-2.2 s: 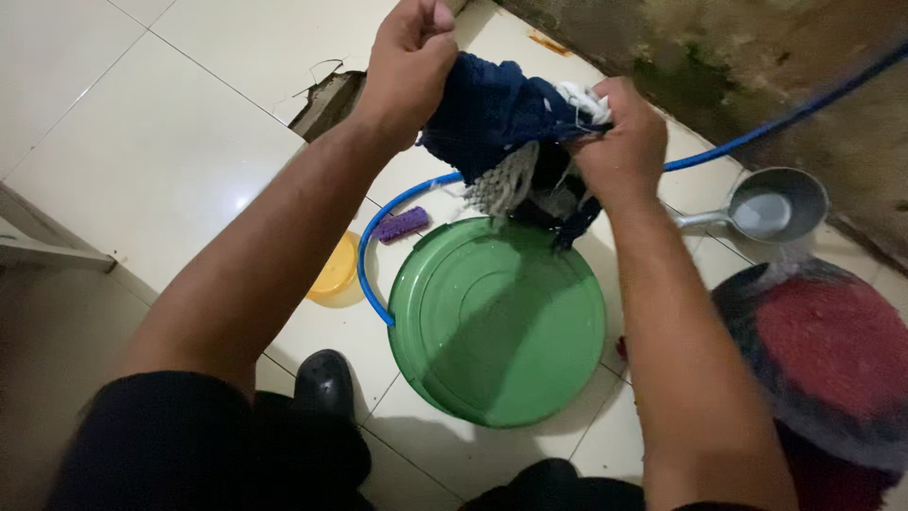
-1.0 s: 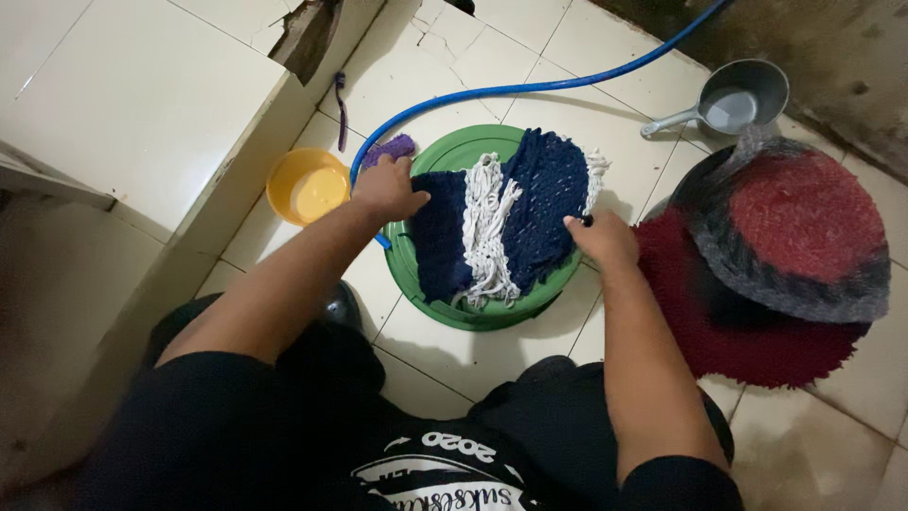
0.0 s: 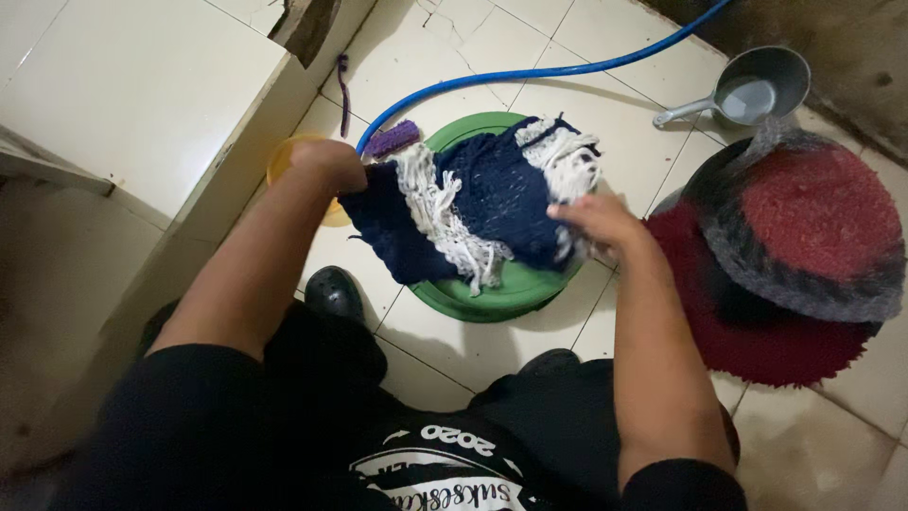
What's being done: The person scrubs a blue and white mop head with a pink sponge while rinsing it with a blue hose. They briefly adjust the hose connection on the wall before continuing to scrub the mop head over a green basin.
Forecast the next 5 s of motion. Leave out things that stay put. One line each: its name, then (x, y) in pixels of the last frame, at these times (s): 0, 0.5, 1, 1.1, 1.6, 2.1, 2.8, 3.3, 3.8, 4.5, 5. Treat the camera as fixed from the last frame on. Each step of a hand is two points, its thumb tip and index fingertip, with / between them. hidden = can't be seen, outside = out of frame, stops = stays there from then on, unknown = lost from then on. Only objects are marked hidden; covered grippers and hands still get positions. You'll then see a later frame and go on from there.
blue and white mop head: (475, 202) (495, 203) (499, 201) (500, 200) (494, 211) (491, 209) (488, 214) (488, 213) (493, 208) (483, 203) (489, 193)
left hand: (350, 183)/(344, 178) (455, 285)/(457, 245) (447, 257)/(455, 251) (440, 248)/(451, 245) (428, 252)/(427, 251) (396, 194)/(409, 165) (397, 181)/(407, 145) (402, 188)/(395, 171) (402, 153)/(393, 121) (410, 275)/(381, 194) (412, 260)/(396, 179)
right hand: (556, 209)/(569, 215) (601, 194)/(621, 201) (564, 205)/(576, 191) (574, 194)/(584, 176) (605, 186)/(576, 204) (603, 189)/(615, 176) (580, 174)/(594, 165) (581, 173)/(595, 163) (602, 144)/(622, 123) (511, 300)/(517, 204) (515, 298)/(523, 201)

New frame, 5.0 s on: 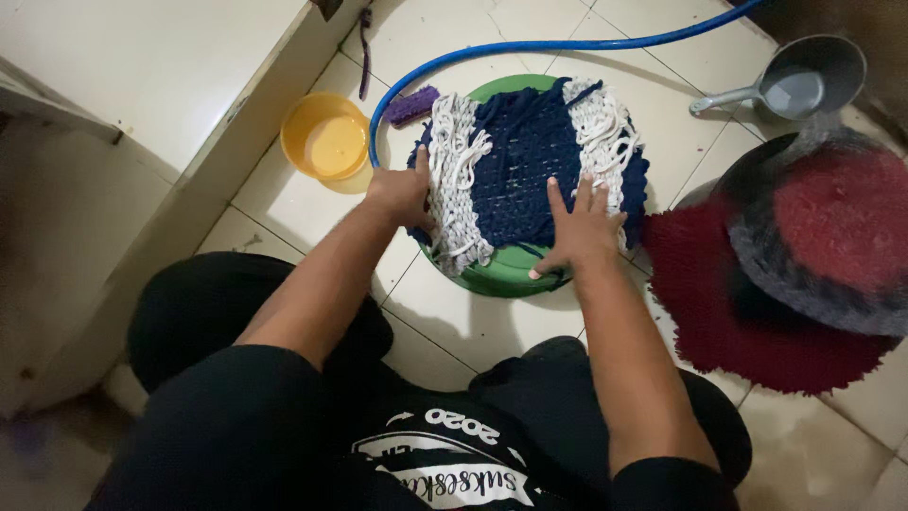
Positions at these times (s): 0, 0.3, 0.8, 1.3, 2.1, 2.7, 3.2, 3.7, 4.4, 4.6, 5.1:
blue and white mop head: (522, 170) (530, 160) (531, 138) (525, 145) (523, 153) (542, 174) stops
green basin: (514, 187) (516, 183) (519, 162) (516, 166) (530, 196) stops
left hand: (430, 234)/(417, 146) (443, 255)/(438, 147) (438, 218)/(430, 124) (454, 231)/(457, 213) (455, 172)/(460, 141) (456, 161)/(453, 117) (460, 91)/(447, 71) (535, 73)/(514, 28) outside outside outside
right hand: (537, 281)/(553, 178) (536, 294)/(546, 186) (521, 267)/(538, 181) (509, 264)/(523, 180) (563, 204)/(591, 159) (565, 200)/(590, 155) (599, 142)/(612, 125) (632, 119)/(633, 102) (846, 43)/outside outside outside

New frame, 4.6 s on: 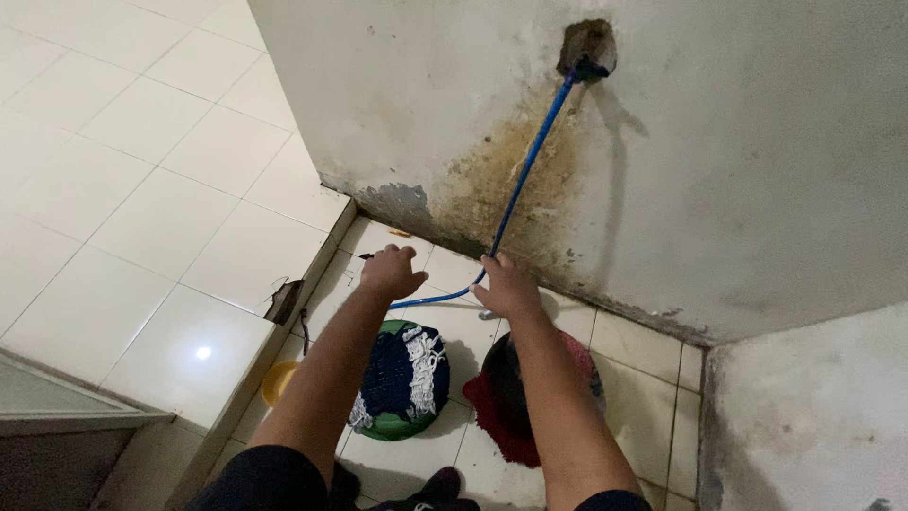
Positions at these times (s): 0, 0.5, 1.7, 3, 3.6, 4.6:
blue hose: (499, 238) (499, 238) (499, 238) (546, 256) (542, 254) (554, 251)
black tap handle: (596, 71) (596, 71) (596, 71) (614, 132) (590, 134) (619, 115)
left hand: (425, 279)/(411, 254) (434, 270)/(420, 233) (520, 216)/(505, 189) (602, 144)/(577, 164) (568, 149)/(548, 137) (592, 150)/(591, 135)
right hand: (474, 291)/(486, 258) (491, 292)/(507, 258) (561, 187)/(580, 154) (592, 166)/(592, 154) (587, 160)/(599, 133) (599, 145)/(604, 150)

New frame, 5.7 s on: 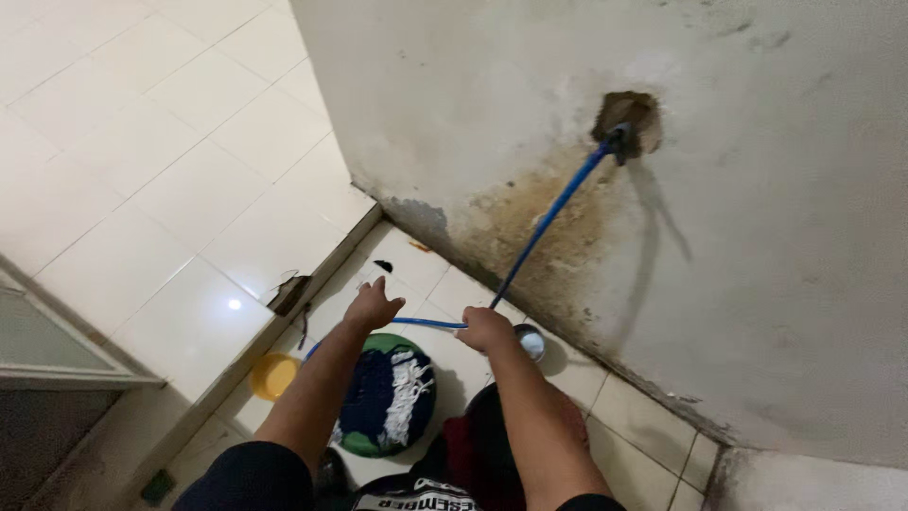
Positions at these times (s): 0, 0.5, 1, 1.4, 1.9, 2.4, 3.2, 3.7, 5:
blue hose: (501, 291) (501, 291) (501, 291) (501, 291) (501, 291) (501, 291) (501, 291) (332, 284) (349, 290)
left hand: (403, 302)/(380, 276) (381, 304)/(357, 278) (349, 331)/(326, 309) (345, 338)/(334, 325) (340, 340)/(325, 325) (326, 346)/(310, 330) (322, 351)/(321, 340) (309, 370)/(313, 369) (307, 331)/(306, 326)
right hand: (457, 336)/(466, 322) (434, 347)/(444, 334) (415, 369)/(427, 348) (413, 370)/(425, 347) (399, 365)/(416, 330) (402, 364)/(421, 335) (379, 345)/(394, 321) (361, 333)/(369, 316) (371, 346)/(380, 331)

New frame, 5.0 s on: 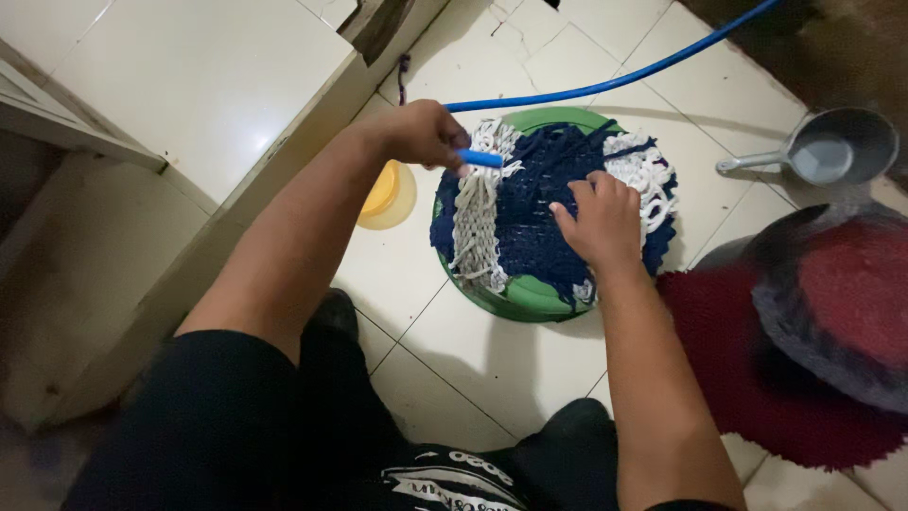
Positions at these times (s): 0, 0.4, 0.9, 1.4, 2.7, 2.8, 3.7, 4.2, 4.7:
blue hose: (582, 92) (615, 66) (647, 58) (644, 64) (610, 67) (605, 71) (551, 71) (507, 40) (491, 46)
pink and purple scrubbing sponge: (480, 146) (480, 146) (480, 146) (480, 146) (480, 146) (480, 146) (480, 146) (460, 146) (445, 171)
left hand: (461, 175)/(455, 165) (509, 149)/(499, 126) (510, 144)/(499, 133) (526, 136)/(518, 127) (492, 121)/(489, 109) (498, 105)/(496, 88) (400, 85)/(409, 68) (374, 112)/(385, 97) (384, 117)/(394, 99)
right hand: (554, 209)/(572, 186) (567, 211)/(585, 195) (563, 222)/(581, 205) (564, 227)/(582, 206) (550, 249)/(559, 236) (528, 249)/(535, 236) (430, 205)/(438, 185) (436, 203)/(447, 165) (425, 201)/(465, 190)

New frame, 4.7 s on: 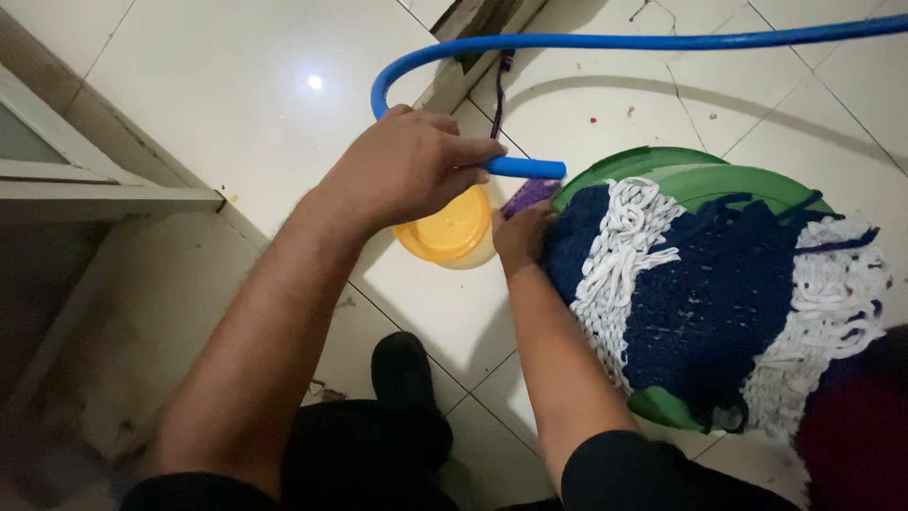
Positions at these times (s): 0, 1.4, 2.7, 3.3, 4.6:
blue hose: (610, 43) (863, 194) (807, 180) (810, 197) (779, 167)
pink and purple scrubbing sponge: (531, 196) (714, 321) (685, 298) (655, 297) (704, 304)
left hand: (479, 178)/(492, 151) (641, 244)/(655, 202) (579, 259)/(578, 218) (588, 284)/(601, 238) (577, 232)/(572, 199)
right hand: (496, 211)/(543, 199) (678, 305)/(706, 277) (645, 275)/(687, 235) (625, 271)/(647, 253) (657, 282)/(682, 256)

